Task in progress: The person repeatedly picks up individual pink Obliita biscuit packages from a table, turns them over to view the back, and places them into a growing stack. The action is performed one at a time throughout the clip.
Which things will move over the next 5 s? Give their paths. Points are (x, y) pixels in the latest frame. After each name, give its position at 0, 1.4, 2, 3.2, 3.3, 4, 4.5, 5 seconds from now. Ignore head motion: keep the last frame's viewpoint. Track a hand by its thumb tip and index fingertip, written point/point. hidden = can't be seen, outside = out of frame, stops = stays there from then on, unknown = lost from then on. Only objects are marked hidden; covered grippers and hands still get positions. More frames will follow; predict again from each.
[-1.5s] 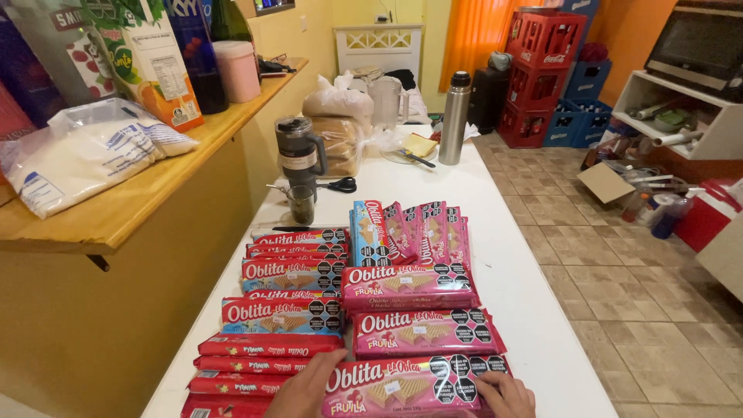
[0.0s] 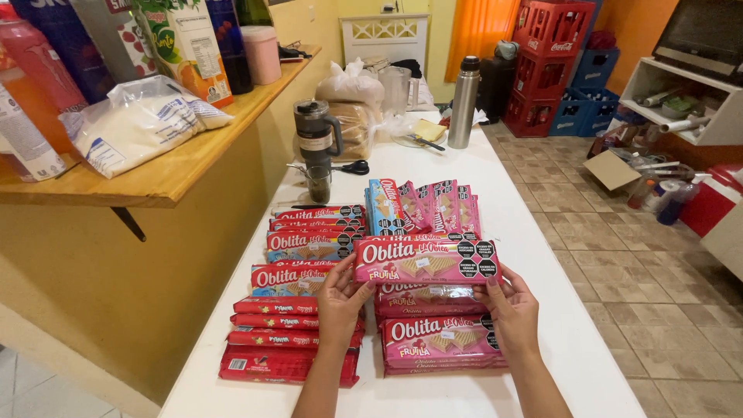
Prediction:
pink Oblita wafer package: (426, 261) (467, 268) (366, 277) (414, 261) stops
left hand: (373, 283)/(356, 256) (418, 306)/(404, 269) (413, 299)/(407, 278) (375, 283)/(375, 271) stops
right hand: (491, 280)/(494, 263) (452, 302)/(448, 275) (420, 315)/(408, 289) (483, 283)/(487, 264) stops

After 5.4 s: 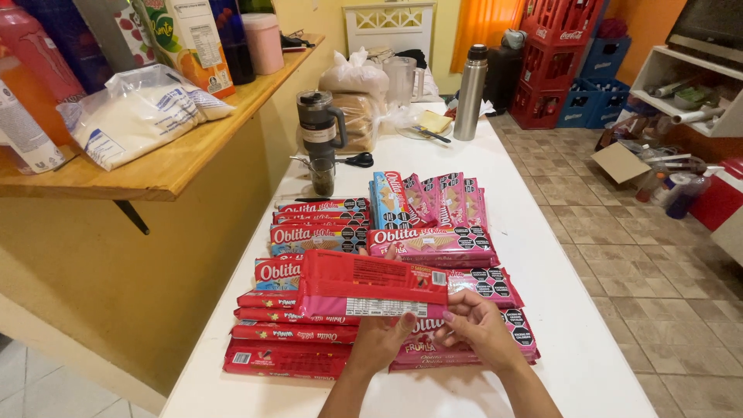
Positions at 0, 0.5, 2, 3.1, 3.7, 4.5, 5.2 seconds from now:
pink Oblita wafer package: (374, 287) (470, 356) (574, 371) (555, 304) stops
left hand: (412, 311)/(401, 273) (461, 405)/(465, 326) (445, 346)/(434, 316) (393, 291)/(364, 257) (365, 268)/(358, 256) (368, 261)/(357, 246) (368, 261)/(356, 245)
right hand: (443, 316)/(442, 305) (481, 295)/(475, 288) outside/(661, 354) (484, 267)/(494, 246) (488, 261)/(485, 243) (493, 261)/(501, 245) (497, 264)/(503, 249)

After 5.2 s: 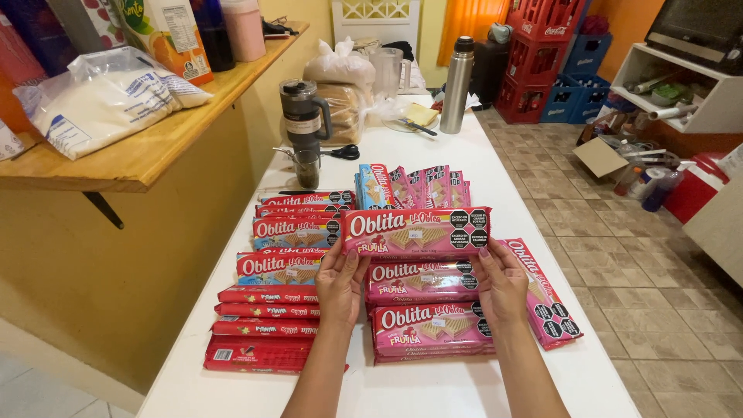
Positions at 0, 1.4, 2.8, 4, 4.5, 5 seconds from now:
pink Oblita wafer package: (416, 232) (389, 248) (384, 248) (539, 268) (533, 281) (527, 281)
left hand: (355, 252)/(343, 235) (380, 263)/(385, 258) (376, 263)/(374, 253) (382, 283)/(386, 273) stops
right hand: (483, 253)/(489, 238) (450, 255)/(451, 243) (447, 258)/(442, 244) (567, 285)/(572, 269) (547, 303)/(567, 302) (521, 311)/(553, 302)

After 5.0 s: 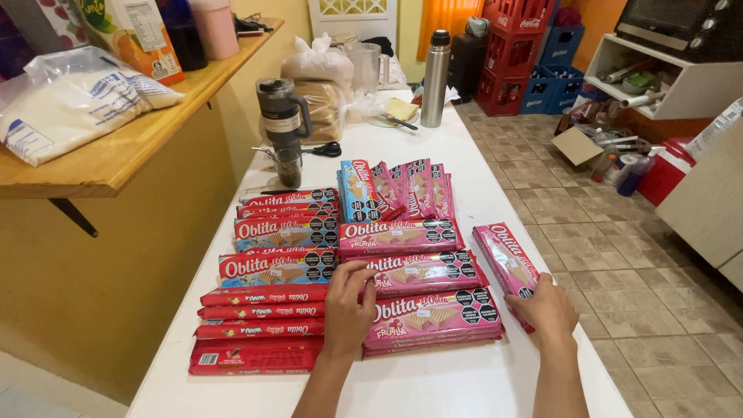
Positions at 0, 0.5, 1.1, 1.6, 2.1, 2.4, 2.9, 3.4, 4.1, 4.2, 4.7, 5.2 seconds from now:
pink Oblita wafer package: (420, 272) (420, 272) (411, 272) (399, 254) (396, 246) (397, 246) (399, 247) (398, 246) (385, 253) (378, 258) (372, 288) (338, 258)
left hand: (370, 281)/(375, 272) (368, 280)/(373, 272) (370, 281)/(348, 266) (366, 275)/(344, 249) (340, 266)/(322, 242) (343, 268)/(323, 244) (344, 269)/(325, 245) (344, 269)/(325, 244) (345, 285)/(336, 247) (339, 285)/(329, 246) (380, 310)/(380, 285) (385, 281)/(387, 262)
right hand: (507, 298)/(537, 287) (507, 294)/(540, 283) (465, 271)/(473, 263) (468, 260)/(471, 247) (477, 256)/(480, 242) (480, 256)/(482, 243) (480, 256)/(482, 244) (480, 256)/(481, 244) (468, 265)/(470, 248) (463, 277)/(462, 254) (406, 291)/(403, 271) (413, 283)/(408, 271)

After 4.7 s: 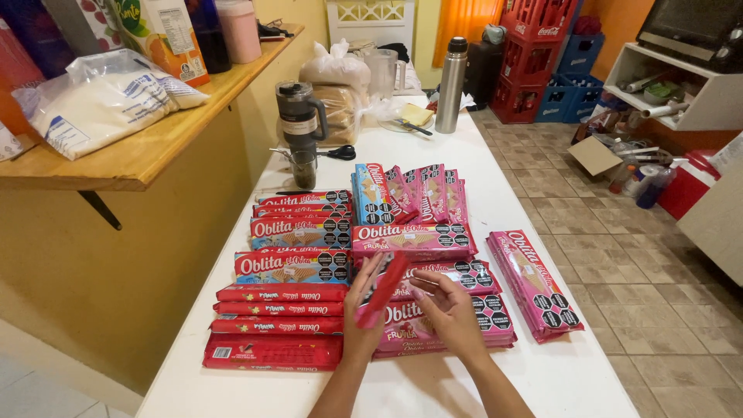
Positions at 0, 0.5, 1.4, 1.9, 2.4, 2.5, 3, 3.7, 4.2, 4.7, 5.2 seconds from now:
pink Oblita wafer package: (382, 289) (350, 259) (392, 249) (394, 249) (394, 249) (394, 249) (355, 266) (394, 282) (552, 256) (538, 272) (531, 273)
left hand: (388, 313)/(389, 288) (395, 284)/(397, 265) (356, 271)/(356, 259) (356, 270)/(357, 260) (357, 272)/(356, 260) (358, 272)/(356, 260) (388, 280)/(383, 270) (370, 280)/(371, 264) (372, 281)/(370, 276) (374, 286)/(375, 277) (374, 288)/(376, 278)
right hand: (415, 295)/(413, 274) (422, 286)/(417, 275) (460, 269)/(464, 253) (461, 269)/(465, 253) (462, 269)/(464, 253) (461, 269)/(464, 253) (424, 289)/(427, 271) (435, 302)/(435, 282) (583, 277)/(588, 268) (565, 299)/(579, 296) (531, 317)/(569, 313)

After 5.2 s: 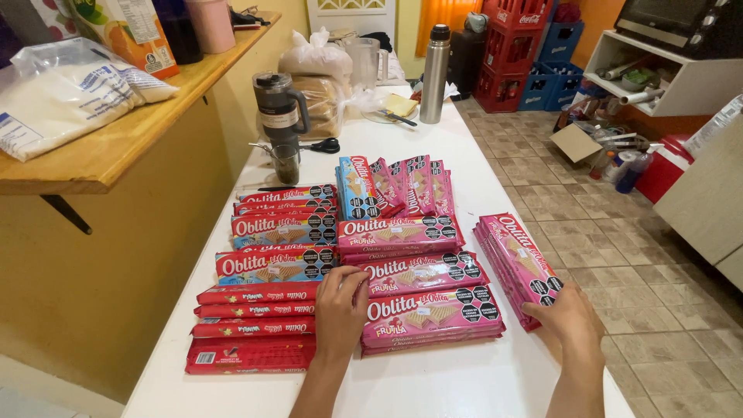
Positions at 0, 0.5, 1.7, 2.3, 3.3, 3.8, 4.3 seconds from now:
pink Oblita wafer package: (423, 273) (423, 273) (423, 273) (404, 278) (397, 254) (394, 258) (402, 269)
left hand: (365, 284)/(366, 273) (365, 284)/(367, 274) (363, 282)/(364, 274) (364, 284)/(366, 275) (354, 268)/(331, 256) (319, 261)/(333, 258) (324, 262)/(342, 268)
right hand: (523, 305)/(560, 299) (515, 307)/(562, 284) (448, 242)/(469, 223) (434, 235)/(456, 232) (457, 258)/(454, 247) (461, 255)/(448, 255) (474, 250)/(463, 275)

